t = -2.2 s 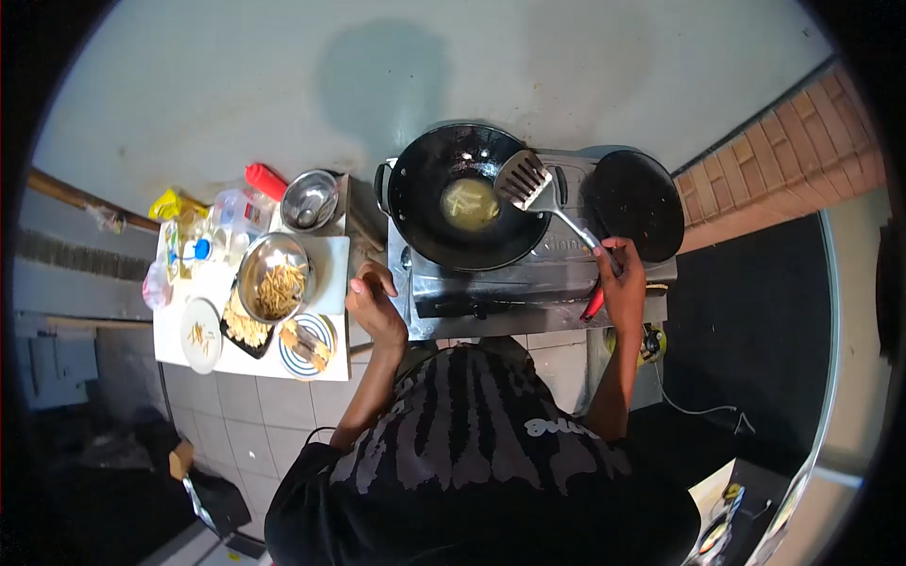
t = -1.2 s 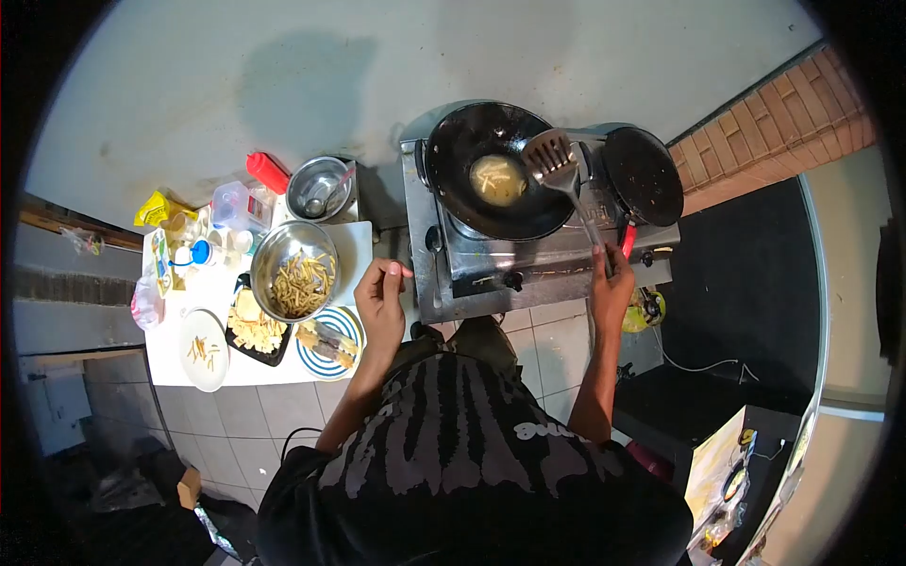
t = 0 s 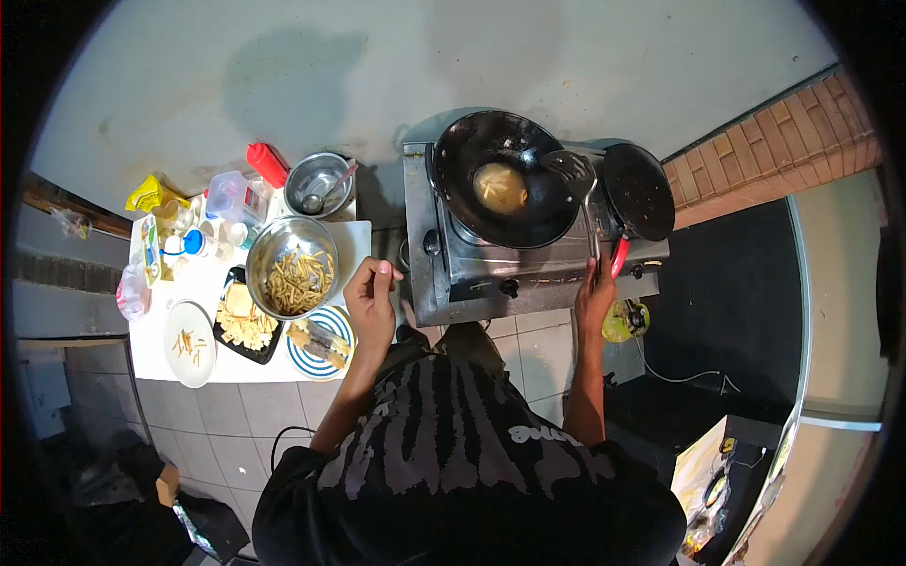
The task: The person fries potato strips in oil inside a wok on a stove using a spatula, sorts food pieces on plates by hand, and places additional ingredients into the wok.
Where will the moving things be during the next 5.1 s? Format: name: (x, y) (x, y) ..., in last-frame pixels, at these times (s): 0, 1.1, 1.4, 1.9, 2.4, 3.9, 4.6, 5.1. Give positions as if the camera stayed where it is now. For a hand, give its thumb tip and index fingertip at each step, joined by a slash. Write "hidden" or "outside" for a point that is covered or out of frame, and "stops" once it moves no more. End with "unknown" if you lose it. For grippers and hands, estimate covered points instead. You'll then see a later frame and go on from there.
slotted metal spatula: (586, 202) (581, 208) (583, 210) (578, 209) (576, 210) (530, 130) (539, 139) (538, 159)
left hand: (384, 257)/(395, 275) (384, 262)/(405, 283) (380, 266)/(401, 286) (369, 275)/(392, 293) (373, 270)/(396, 288) (409, 278)/(432, 289) (498, 272)/(512, 283) (511, 269)/(522, 278)
right hand: (591, 255)/(598, 243) (592, 262)/(600, 250) (597, 263)/(602, 254) (594, 260)/(601, 251) (599, 253)/(608, 241) (582, 143)/(576, 132) (577, 140)/(574, 131) (575, 154)/(571, 147)

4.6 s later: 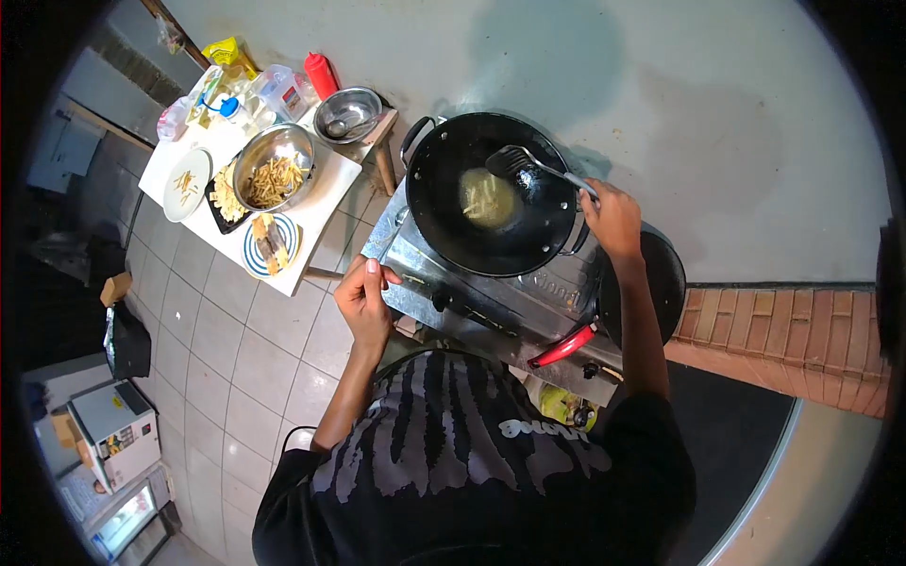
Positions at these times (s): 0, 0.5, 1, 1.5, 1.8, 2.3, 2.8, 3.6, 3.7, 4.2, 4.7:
slotted metal spatula: (544, 167) (530, 186) (529, 193) (533, 187) (530, 194) (540, 194) (534, 198) (556, 194) (555, 193) stops
left hand: (370, 256)/(390, 278) (383, 260)/(401, 279) (386, 259)/(402, 280) (383, 266)/(400, 286) (386, 270)/(402, 291) (388, 272)/(405, 293) (384, 273)/(401, 293) (388, 266)/(406, 285) (387, 265)/(406, 285) (383, 268)/(402, 287) (377, 272)/(398, 291)
right hand: (584, 189)/(589, 180) (574, 203)/(578, 195) (572, 212)/(576, 202) (571, 211)/(575, 203) (571, 214)/(575, 204) (576, 215)/(577, 205) (573, 215)/(576, 205) (589, 212)/(594, 202) stops

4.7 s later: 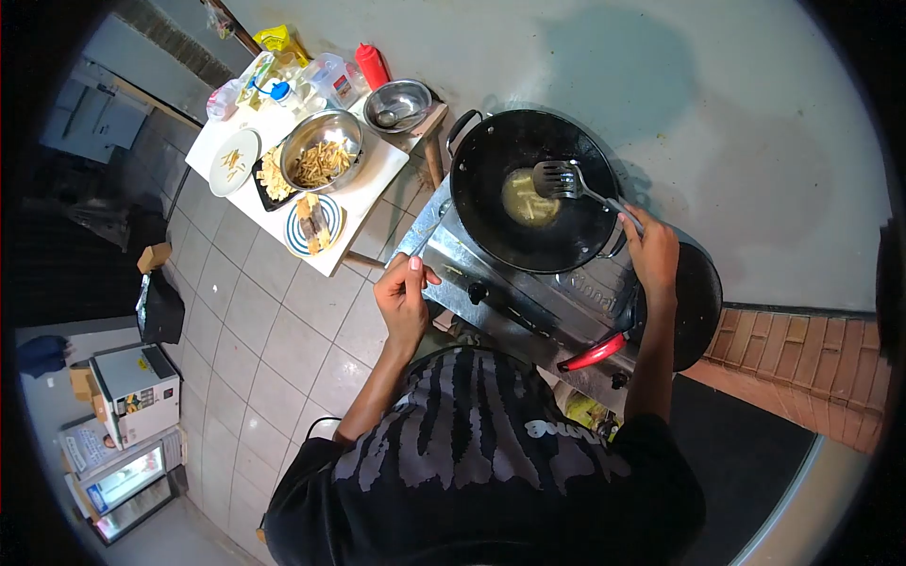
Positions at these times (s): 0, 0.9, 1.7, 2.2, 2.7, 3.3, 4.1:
slotted metal spatula: (590, 192) (585, 201) (590, 215) (547, 236) (510, 249) (513, 227) (590, 218)
left hand: (414, 253)/(433, 274) (416, 253)/(435, 274) (458, 216)/(463, 245) (426, 194)/(427, 227) (385, 190)/(384, 222) (364, 164)/(368, 196) (366, 141)/(374, 172)
right hand: (625, 212)/(630, 202) (615, 213)/(622, 205) (621, 248)/(627, 244) (564, 291)/(569, 288) (516, 307)/(522, 304) (526, 281)/(533, 284) (635, 234)/(643, 247)

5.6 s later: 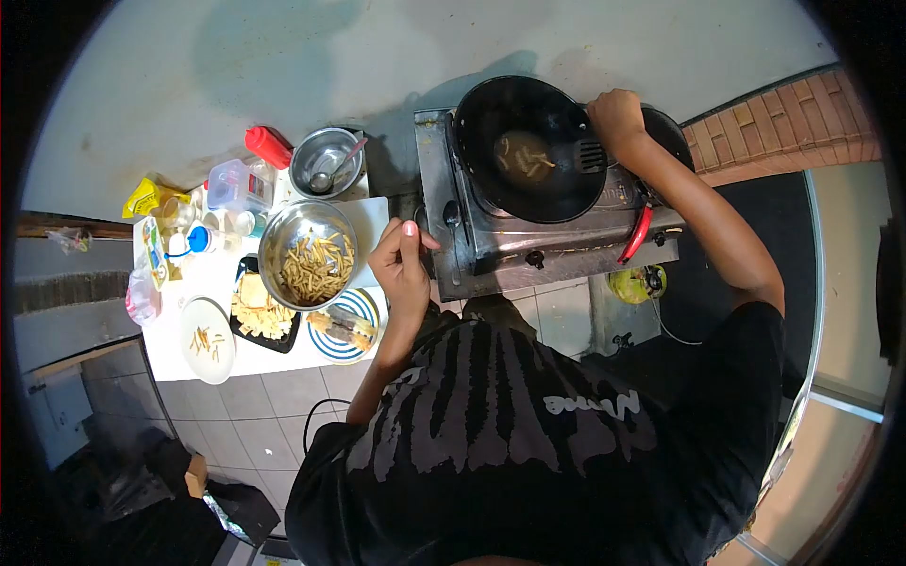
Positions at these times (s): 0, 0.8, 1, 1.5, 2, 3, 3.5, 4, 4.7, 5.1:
slotted metal spatula: (592, 139) (574, 145) (574, 144) (555, 156) (557, 166) (564, 193) (563, 192) (562, 192) (554, 193) (550, 193)
bunch of fried potato strips: (525, 158) (517, 157) (517, 157) (516, 159) (513, 164) (527, 178) (525, 178) (524, 179) (511, 183) (505, 184)
left hand: (409, 217)/(431, 240) (420, 219)/(440, 244) (420, 213)/(441, 238) (430, 215)/(455, 234) (442, 216)/(464, 237) (463, 219)/(480, 239) (456, 217)/(477, 236) (452, 210)/(473, 231) (440, 214)/(463, 234) (423, 226)/(447, 245)
right hand: (603, 114)/(602, 117) (610, 132)/(615, 131) (603, 132)/(610, 130) (594, 146)/(596, 141) (593, 164)/(593, 158) (601, 222)/(607, 215) (601, 219)/(608, 213) (601, 219)/(605, 211) (598, 200)/(600, 191) (595, 194)/(599, 191)

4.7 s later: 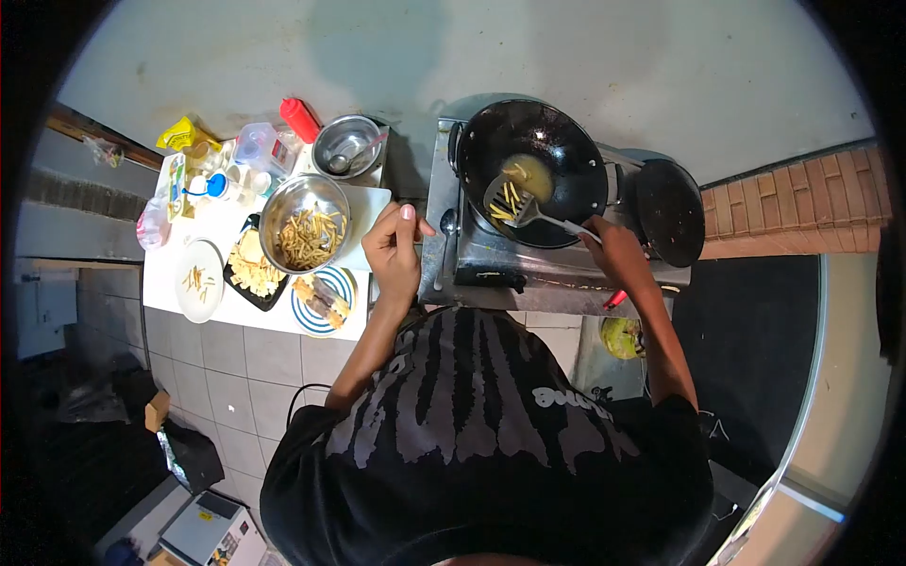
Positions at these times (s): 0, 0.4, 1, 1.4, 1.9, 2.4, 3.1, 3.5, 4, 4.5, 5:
slotted metal spatula: (541, 216) (536, 215) (538, 215) (546, 182) (548, 177) (565, 161) (601, 193) (590, 210) (565, 197) (551, 189) (546, 175)
bunch of fried potato strips: (505, 201) (498, 200) (502, 200) (506, 169) (509, 161) (529, 142) (570, 186) (561, 210) (538, 192) (521, 172) (516, 157)
left hand: (407, 203)/(428, 227) (389, 210)/(411, 234) (386, 216)/(406, 241) (378, 223)/(398, 247) (445, 259)/(438, 250) (445, 268)/(434, 261) stops
right hand: (582, 231)/(588, 224) (580, 225)/(587, 224) (582, 225)/(588, 224) (598, 192)/(605, 192) (594, 189)/(602, 190) (612, 177)/(617, 178) (639, 193)/(646, 193) (622, 202)/(632, 196) (590, 193)/(599, 193) (570, 195)/(586, 204) (569, 184)/(583, 194)

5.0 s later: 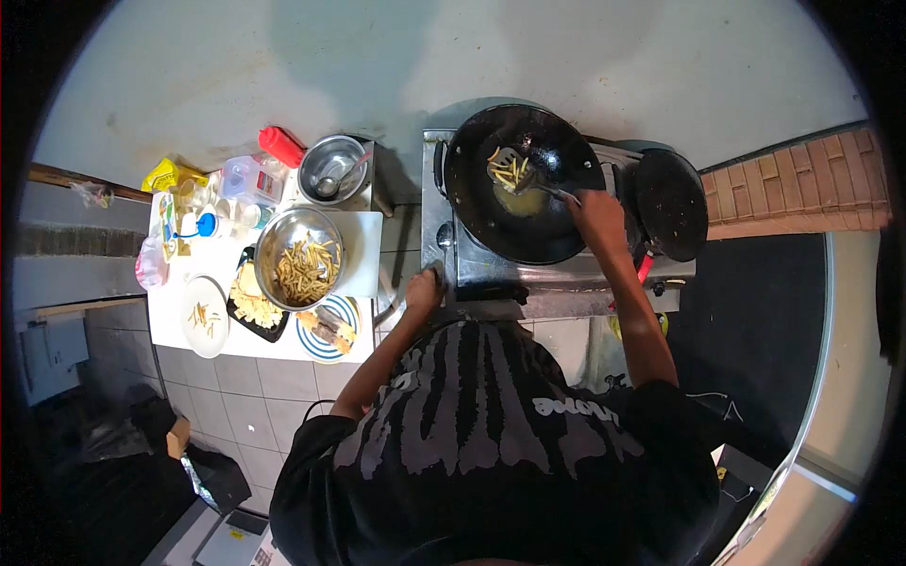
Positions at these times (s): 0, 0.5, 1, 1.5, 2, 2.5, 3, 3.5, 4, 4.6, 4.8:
slotted metal spatula: (539, 185) (533, 172) (521, 176) (526, 187) (531, 195) (532, 194) (533, 198) (536, 198) stops
metal spoon: (446, 256) (446, 256) (446, 256) (446, 256) (433, 261) (424, 262) (421, 259) (424, 252) (433, 248) (443, 248) (443, 249)
bunch of fried potato strips: (507, 170) (498, 165) (482, 178) (483, 191) (488, 198) (489, 197) (492, 198) (494, 197) (504, 197) stops
left hand: (447, 283)/(430, 275) (447, 286)/(428, 273) (447, 280)/(430, 273) (444, 277)/(427, 271) (431, 281)/(408, 271) (415, 285)/(414, 289) (412, 287)/(412, 290) (415, 280)/(418, 286) (428, 278)/(432, 281) (438, 273)/(441, 277) (441, 273)/(442, 277)
right hand: (564, 194)/(579, 202) (567, 174)/(577, 172) (563, 175)/(566, 165) (572, 191)/(573, 180) (577, 202)/(579, 187) (577, 203)/(580, 188) (576, 209)/(580, 195) (579, 207)/(580, 193) stops

